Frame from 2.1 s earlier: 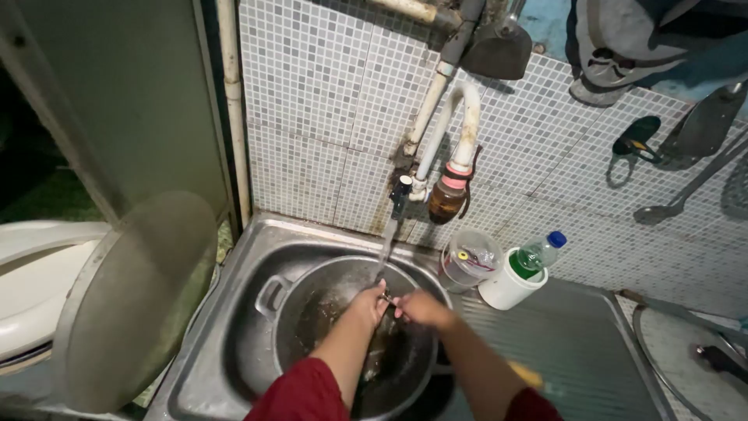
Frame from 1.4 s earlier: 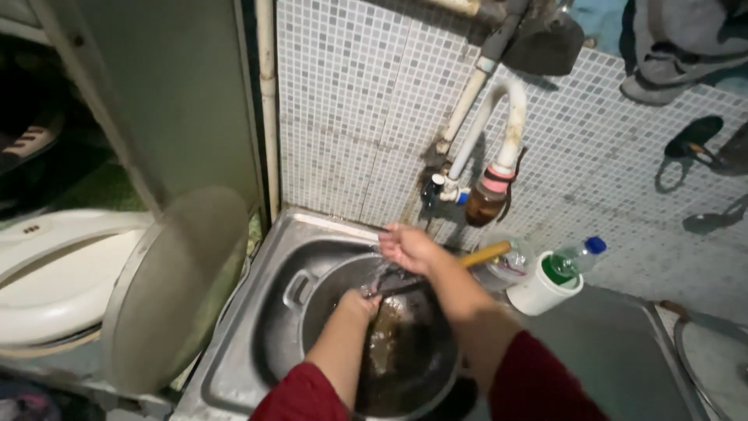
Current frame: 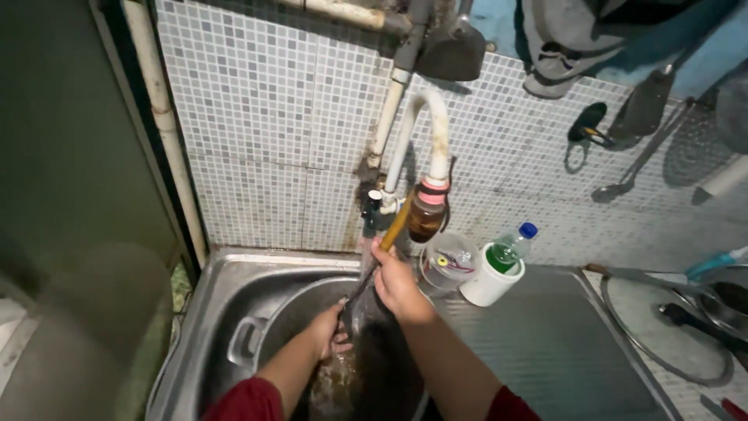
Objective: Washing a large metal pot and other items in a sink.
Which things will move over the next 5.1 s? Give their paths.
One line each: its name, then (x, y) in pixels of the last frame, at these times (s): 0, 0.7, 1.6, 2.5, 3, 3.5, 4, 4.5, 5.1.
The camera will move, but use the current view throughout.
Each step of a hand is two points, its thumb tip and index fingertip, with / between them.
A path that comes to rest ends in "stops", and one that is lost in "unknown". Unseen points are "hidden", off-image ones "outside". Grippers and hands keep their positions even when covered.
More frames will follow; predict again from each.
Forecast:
metal spatula with wooden handle: (374, 263) (416, 269) (435, 321) (436, 316) (433, 301) (433, 303) (445, 302) (439, 315) (517, 363)
left hand: (344, 302)/(350, 312) (340, 288)/(345, 293) (348, 292)/(349, 293) (334, 297)/(351, 302) (339, 292)/(344, 284) (348, 292)/(340, 303) (350, 298)/(352, 291) (338, 293)/(337, 300) (330, 351)/(334, 349)
right hand: (375, 242)/(374, 239) (377, 266)/(365, 265) (389, 300)/(379, 301) (385, 294)/(375, 285) (366, 294)/(380, 278) (366, 309)/(380, 298) (379, 299)/(388, 295) (371, 303)/(374, 320) (425, 310)/(431, 318)

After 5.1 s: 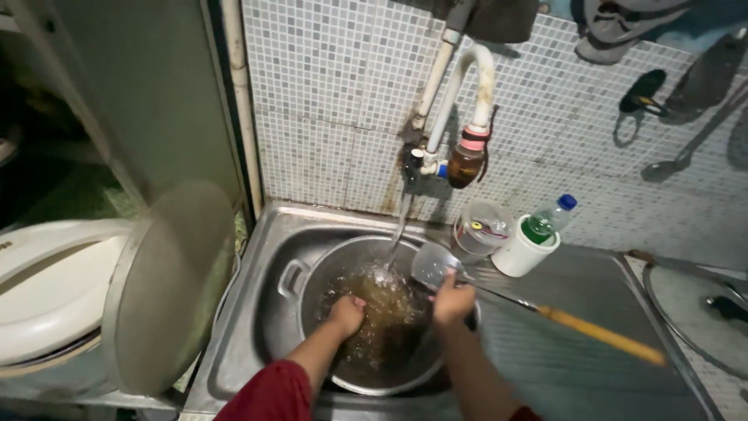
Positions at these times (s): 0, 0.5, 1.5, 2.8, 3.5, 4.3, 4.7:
large metal pot: (376, 316) (376, 316) (378, 320) (439, 309) (375, 308) (348, 302) (356, 303)
metal spatula with wooden handle: (528, 305) (586, 350) (517, 299) stops
left hand: (358, 300)/(362, 299) (403, 250)/(406, 261) (283, 291)/(280, 287) (378, 300)/(373, 301) (282, 263)/(288, 272) (263, 257)/(260, 257) (270, 258)/(273, 258)
right hand: (449, 269)/(454, 277) (522, 320)/(511, 324) (480, 309)/(472, 322) (483, 269)/(488, 297) (472, 298)/(470, 307) (480, 219)/(488, 217) (497, 184)/(505, 181)

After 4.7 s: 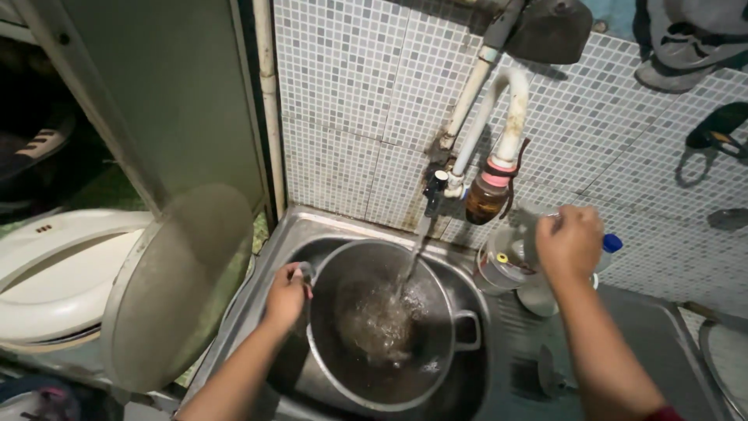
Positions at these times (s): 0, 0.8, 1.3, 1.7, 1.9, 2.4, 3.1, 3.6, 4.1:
large metal pot: (381, 324) (383, 305) (378, 305) (376, 304) (380, 300) (388, 299) (398, 291) (404, 284) (411, 288)
silver scouring cloth: (526, 240) (353, 301) (332, 283) (404, 275) (343, 262) (423, 292) (412, 287) (364, 373) (396, 318)
left hand: (298, 269)/(302, 269) (310, 263)/(318, 257) (310, 262)/(315, 255) (316, 256)/(321, 250) (319, 253)/(324, 246) (331, 252)/(334, 243) (354, 246)/(360, 236) (365, 251)/(370, 236) (377, 252)/(379, 234)
right hand: (550, 217)/(560, 215) (345, 323)/(348, 302) (318, 312)/(314, 290) (392, 291)/(406, 267) (346, 269)/(350, 249) (419, 295)/(426, 281) (395, 312)/(409, 290) (365, 350)/(357, 342) (394, 297)/(386, 296)

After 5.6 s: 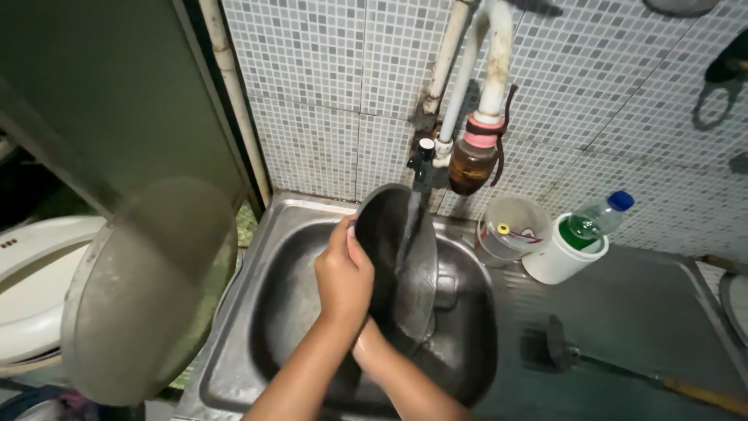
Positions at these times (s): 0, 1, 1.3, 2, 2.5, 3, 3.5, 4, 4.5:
large metal pot: (395, 275) (391, 273) (376, 289) (373, 299) (370, 292) stops
silver scouring cloth: hidden (392, 227) (396, 229) (416, 220) (403, 228) (391, 222) (400, 237) (391, 252) (369, 262)
left hand: (350, 232)/(352, 214) (298, 226)/(293, 220) (297, 239)/(282, 229) (318, 261)/(290, 231) (417, 198)/(425, 210) (408, 204)/(415, 206) (410, 205)/(415, 206) (380, 232)/(379, 226) (367, 233)/(371, 226)
right hand: (341, 302)/(330, 303) (399, 182)/(388, 191) (412, 188)/(395, 197) (430, 171)/(418, 184) (420, 188)/(411, 193) (414, 199)/(414, 192) (438, 173)/(431, 172) (405, 140)/(401, 114) (367, 146)/(356, 133)

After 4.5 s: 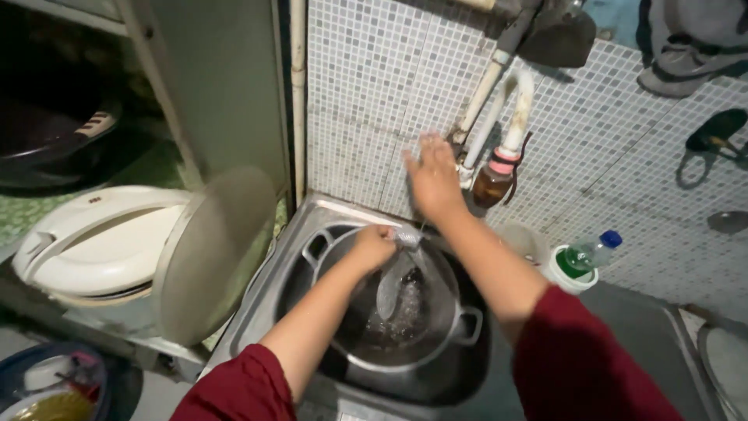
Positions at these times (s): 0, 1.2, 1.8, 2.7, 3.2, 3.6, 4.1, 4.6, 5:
large metal pot: (387, 298) (387, 298) (391, 295) (399, 284) (405, 276) (396, 310) stops
silver scouring cloth: (397, 267) (440, 316) (568, 323) (560, 325) stops
plastic bottle of green dish soap: (583, 257) (583, 257) (583, 257) (583, 257) (583, 257) (583, 257) (583, 257) (612, 267) (716, 269)
blue bottle cap: (611, 239) (611, 239) (611, 239) (611, 239) (611, 239) (611, 239) (611, 239) (635, 248) outside
left hand: (395, 243)/(399, 239) (400, 326)/(397, 307) (332, 305)/(323, 293) (345, 335)/(348, 336) (343, 314)/(335, 329) (332, 322)/(321, 329) (335, 320)/(321, 323) (402, 341)/(385, 314) (578, 352)/(551, 282)
right hand: (410, 171)/(402, 160) (463, 314)/(462, 303) (512, 311)/(523, 303) (497, 305)/(491, 297) (506, 295)/(501, 286) (492, 309)/(485, 305) (619, 265)/(621, 265) (622, 250)/(640, 239) outside

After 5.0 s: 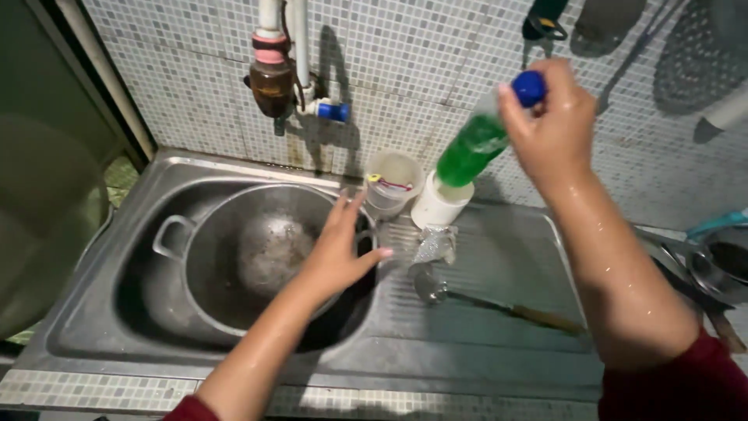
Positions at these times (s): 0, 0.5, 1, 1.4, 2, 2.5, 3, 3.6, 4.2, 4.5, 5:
plastic bottle of green dish soap: (479, 140) (341, 295) (229, 271) (186, 283) (145, 212) (117, 190) (114, 180) (114, 172) (112, 169) (128, 186) (164, 216)
blue bottle cap: (528, 88) (361, 231) (254, 220) (223, 208) (238, 221) (215, 216) (214, 213) (218, 214) (219, 211) (228, 211) (242, 201)
left hand: (389, 254)/(359, 190) (359, 302)/(356, 262) (224, 301)/(251, 265) (180, 297)/(217, 276) (151, 232)/(155, 179) (119, 200)/(133, 157) (120, 186)/(138, 155) (125, 177)/(147, 153) (123, 175)/(147, 153) (133, 197)/(148, 157) (169, 226)/(160, 183)
right hand: (502, 85)/(530, 77) (350, 227)/(358, 221) (251, 229)/(246, 214) (223, 217)/(206, 207) (230, 237)/(244, 209) (208, 231)/(219, 206) (205, 228)/(217, 204) (210, 227)/(220, 205) (211, 225)/(222, 204) (220, 223)/(232, 202) (237, 217)/(248, 192)

